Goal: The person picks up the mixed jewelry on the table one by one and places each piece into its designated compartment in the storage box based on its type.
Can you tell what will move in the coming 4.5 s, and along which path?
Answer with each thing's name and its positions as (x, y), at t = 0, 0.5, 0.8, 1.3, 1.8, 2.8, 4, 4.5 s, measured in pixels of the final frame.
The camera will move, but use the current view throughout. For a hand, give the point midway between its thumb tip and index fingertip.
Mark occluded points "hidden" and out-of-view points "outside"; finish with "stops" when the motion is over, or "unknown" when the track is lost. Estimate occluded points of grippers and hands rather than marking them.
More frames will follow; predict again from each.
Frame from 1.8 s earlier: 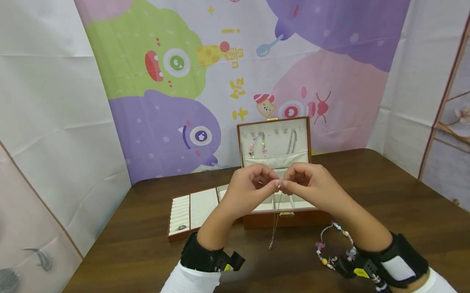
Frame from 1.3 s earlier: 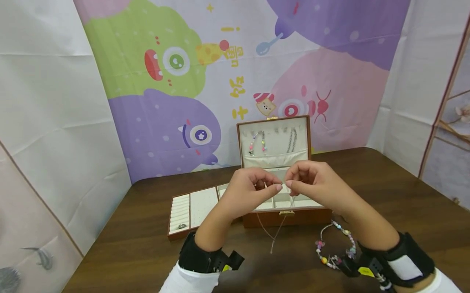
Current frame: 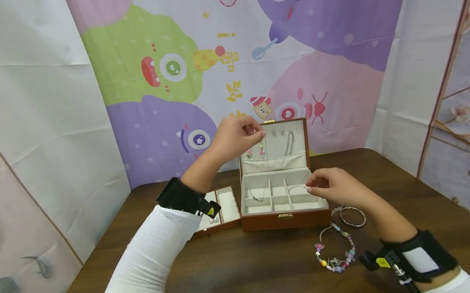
thin silver chain necklace: (262, 173) (252, 162) (253, 161) (251, 158) (262, 155) (281, 149) (275, 150) (275, 150)
left hand: (260, 136) (250, 122) (243, 119) (249, 119) (263, 122) (271, 132) (271, 161) (265, 168)
right hand: (301, 188) (313, 193) (312, 194) (312, 195) (312, 195) (315, 199) stops

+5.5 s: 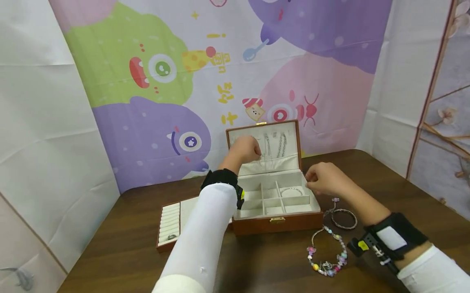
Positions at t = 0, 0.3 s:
left hand: (257, 157) (255, 140)
right hand: (300, 181) (281, 158)

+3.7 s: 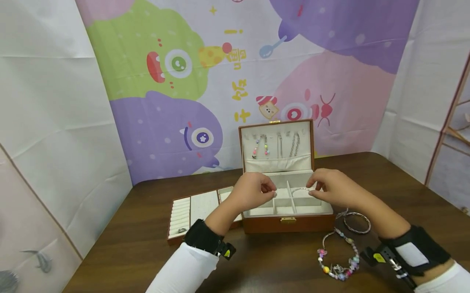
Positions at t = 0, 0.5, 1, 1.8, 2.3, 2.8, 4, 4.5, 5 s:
silver bangle: (357, 222) (357, 222) (357, 222) (357, 216) (338, 199) (302, 205) (284, 202) (284, 203) (283, 193)
left hand: (271, 191) (269, 211) (270, 216) (269, 215) (272, 214) (287, 210) (270, 197) (270, 197) (270, 186)
right hand: (303, 189) (322, 200) (342, 213) (342, 211) (325, 197) (291, 203) (304, 181) (314, 188) (315, 192)

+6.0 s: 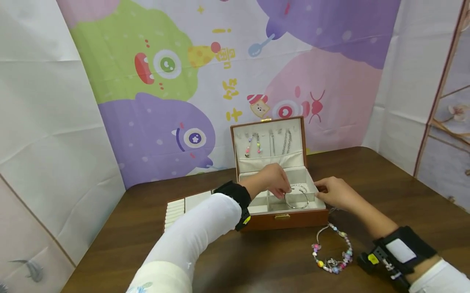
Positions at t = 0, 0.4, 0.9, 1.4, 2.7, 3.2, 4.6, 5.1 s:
silver bangle: (297, 198) (299, 205) stops
colorful beaded necklace: (332, 248) (332, 248) (332, 248) (332, 248) (332, 248) (332, 248) (333, 237) (336, 219)
left hand: (286, 189) (290, 198) (290, 194) (286, 195) (269, 210) (270, 215) (275, 222) (278, 223)
right hand: (307, 187) (307, 188) (307, 188) (307, 188) (312, 188) (331, 194) (331, 203) (328, 186)

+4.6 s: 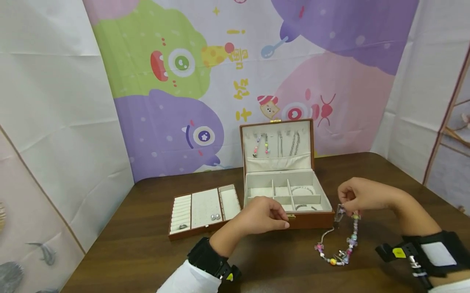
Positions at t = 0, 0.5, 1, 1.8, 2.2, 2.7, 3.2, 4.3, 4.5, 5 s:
colorful beaded necklace: (339, 239) (343, 220) (339, 209) (305, 204) (279, 200) (262, 213) (267, 227) (268, 231) (267, 227) (270, 201)
left hand: (282, 221) (284, 222) (291, 218) (284, 199) (256, 173) (253, 169) (267, 185) (270, 194) (271, 186) (272, 151)
right hand: (338, 205) (336, 188) (326, 171) (305, 161) (293, 171) (274, 208) (264, 198) (271, 196) (272, 195) (280, 186)

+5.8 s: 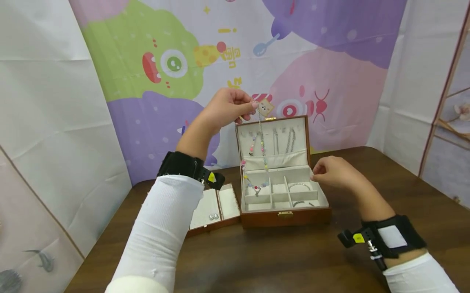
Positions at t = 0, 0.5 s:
colorful beaded necklace: (255, 160) (255, 148)
left hand: (253, 110) (252, 98)
right hand: (306, 176) (311, 185)

